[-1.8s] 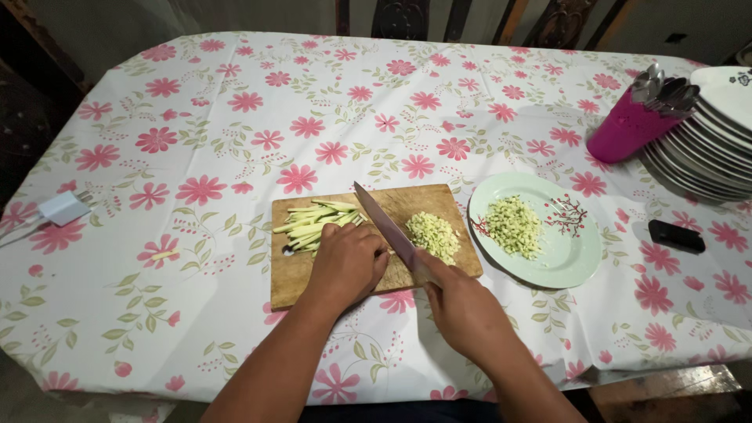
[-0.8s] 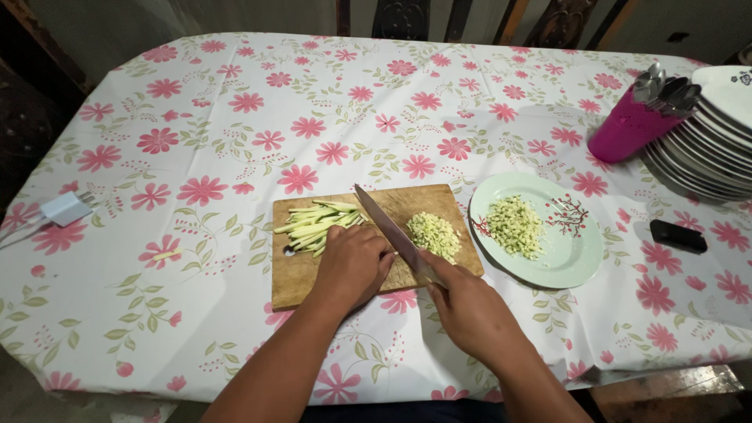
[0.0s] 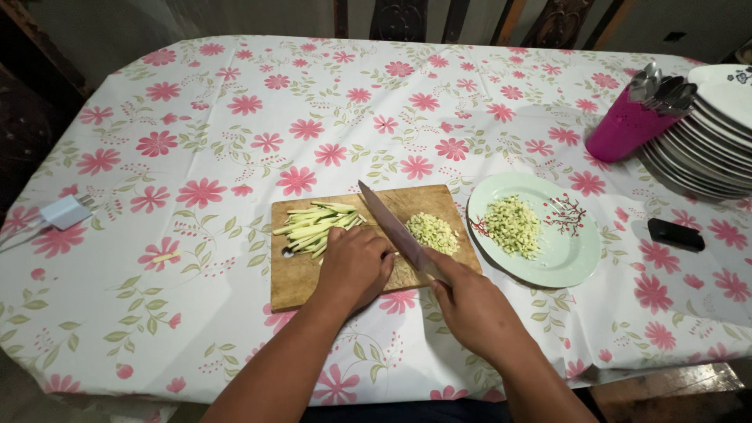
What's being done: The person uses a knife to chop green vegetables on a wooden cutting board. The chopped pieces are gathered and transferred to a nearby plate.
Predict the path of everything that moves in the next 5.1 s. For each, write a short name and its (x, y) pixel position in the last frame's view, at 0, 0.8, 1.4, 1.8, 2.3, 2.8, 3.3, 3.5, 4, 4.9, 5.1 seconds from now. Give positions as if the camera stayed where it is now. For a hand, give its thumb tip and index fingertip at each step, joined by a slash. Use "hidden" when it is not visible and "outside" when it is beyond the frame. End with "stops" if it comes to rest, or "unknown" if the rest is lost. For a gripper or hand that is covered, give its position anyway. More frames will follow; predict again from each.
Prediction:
large kitchen knife: (403, 240) (408, 237) (393, 237) (404, 240) (399, 244) (401, 240) (400, 242) (399, 240) (414, 237) (433, 238) (432, 248)
bunch of green vegetable strips: (315, 224) (315, 224) (315, 224) (315, 224) (315, 224) (315, 224) (315, 224) (315, 224) (315, 224) (297, 226) (298, 228)
left hand: (392, 257)/(386, 255) (393, 257)/(388, 256) (393, 256)/(390, 254) (393, 259)/(388, 256) (396, 259)/(389, 260) (395, 257)/(389, 257) (394, 257)/(387, 261) (395, 257)/(387, 260) (394, 254)/(388, 256) (371, 232)/(364, 219) (367, 229)/(363, 221)
right hand: (435, 284)/(427, 247) (438, 282)/(431, 243) (424, 284)/(420, 254) (434, 281)/(434, 253) (432, 288)/(429, 257) (433, 284)/(431, 255) (429, 286)/(429, 257) (428, 284)/(427, 256) (444, 279)/(443, 250) (471, 276)/(467, 250) (470, 289)/(462, 259)

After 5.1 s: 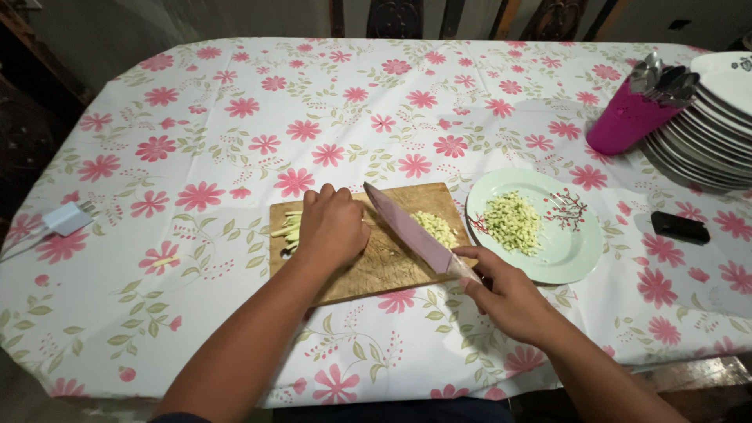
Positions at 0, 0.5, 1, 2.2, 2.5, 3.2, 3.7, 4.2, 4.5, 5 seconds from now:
large kitchen knife: (425, 244) (426, 272) (434, 250) (408, 242) (403, 243) (399, 244) (393, 235) (410, 238) (397, 240) (393, 234)
bunch of green vegetable strips: (291, 228) (291, 225) (293, 225) (310, 224) stops
left hand: (360, 227)/(357, 219) (359, 219)/(352, 216) (363, 220)/(357, 220) (391, 251)/(387, 247) (389, 252)/(383, 251) stops
right hand: (464, 284)/(457, 255) (461, 309)/(455, 277) (469, 289)/(464, 258) (432, 276)/(424, 236) (429, 278)/(416, 233) (426, 277)/(414, 235) (419, 270)/(408, 231) (436, 275)/(423, 233) (425, 278)/(413, 235) (416, 266)/(406, 227)

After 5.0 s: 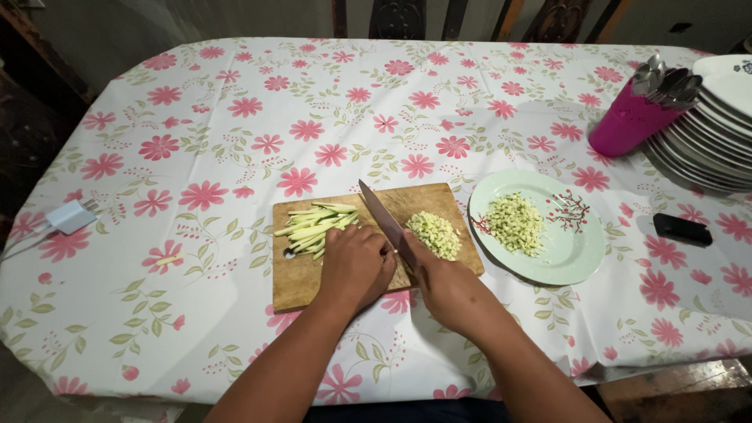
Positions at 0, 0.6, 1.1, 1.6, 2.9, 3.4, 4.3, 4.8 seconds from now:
large kitchen knife: (396, 236) (411, 240) (396, 237) (403, 242) (411, 242) (398, 240) (404, 241) (412, 238)
bunch of green vegetable strips: (314, 226) (314, 226) (314, 226) (314, 226) (314, 226) (314, 226) (325, 224) (332, 223)
left hand: (391, 256)/(384, 252) (392, 253)/(387, 251) (395, 254)/(389, 250) (394, 254)/(387, 250) (393, 254)/(386, 251) (395, 253)/(388, 252) (363, 226)/(360, 223) (333, 258)/(321, 255)
right hand: (418, 268)/(409, 229) (438, 279)/(425, 236) (421, 274)/(413, 234) (429, 279)/(417, 238) (438, 280)/(427, 239) (422, 279)/(413, 238) (426, 277)/(417, 235) (434, 272)/(426, 233)

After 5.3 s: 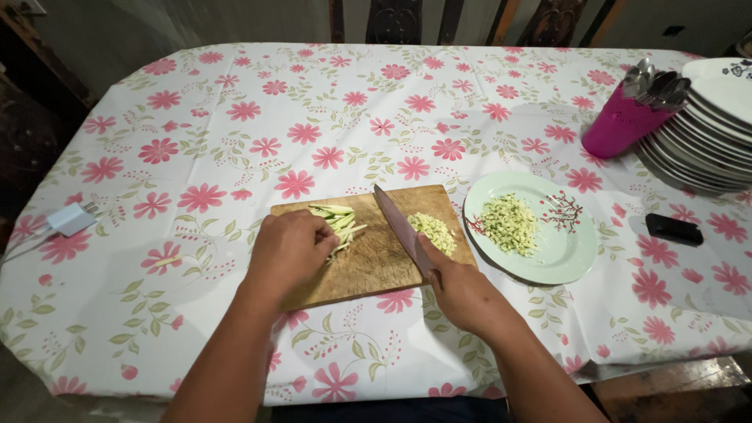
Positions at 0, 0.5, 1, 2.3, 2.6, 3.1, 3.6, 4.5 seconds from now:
bunch of green vegetable strips: (335, 226) (340, 218) (331, 229) (338, 224) (320, 216) stops
left hand: (336, 241)/(327, 244) (347, 228)/(339, 232) (322, 226)/(316, 218) (333, 235)/(329, 234) (347, 245)/(339, 248) (339, 244)/(339, 241) (340, 246)/(338, 249) (342, 242)/(347, 244)

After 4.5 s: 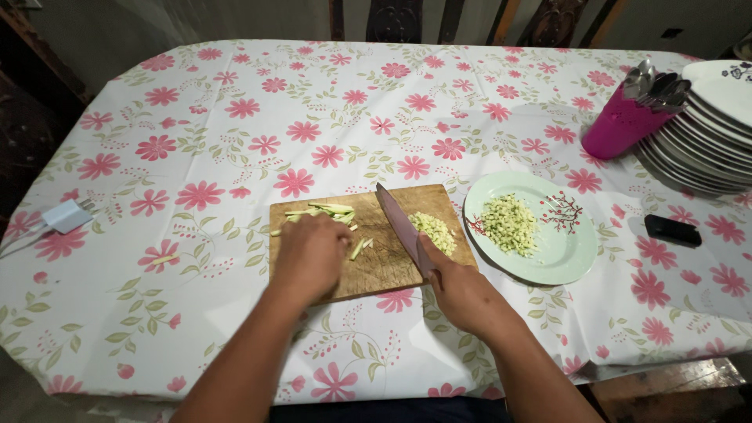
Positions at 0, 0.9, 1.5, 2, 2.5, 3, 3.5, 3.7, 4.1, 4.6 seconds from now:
left hand: (343, 242)/(349, 244) (334, 256)/(324, 257) (342, 247)/(336, 248) (372, 247)/(369, 244) (318, 258)/(318, 257) (344, 264)/(340, 262) (356, 245)/(361, 238) (349, 247)/(352, 243) stops

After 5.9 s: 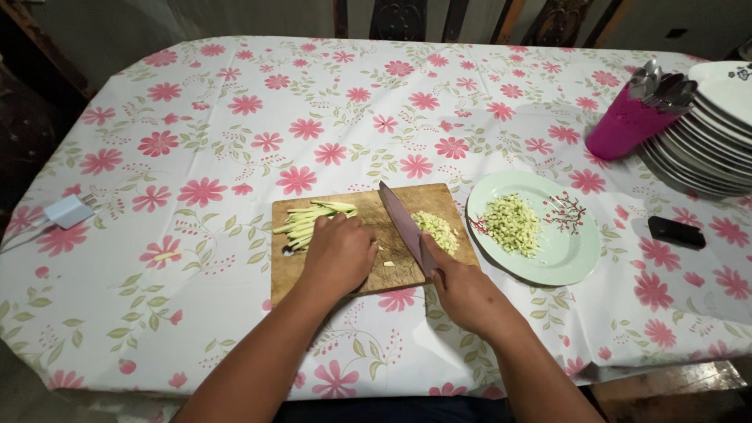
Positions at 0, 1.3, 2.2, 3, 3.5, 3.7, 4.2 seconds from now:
left hand: (374, 248)/(367, 246) (384, 259)/(386, 251) (378, 252)/(383, 247) (393, 259)/(387, 250) (394, 254)/(389, 252) stops

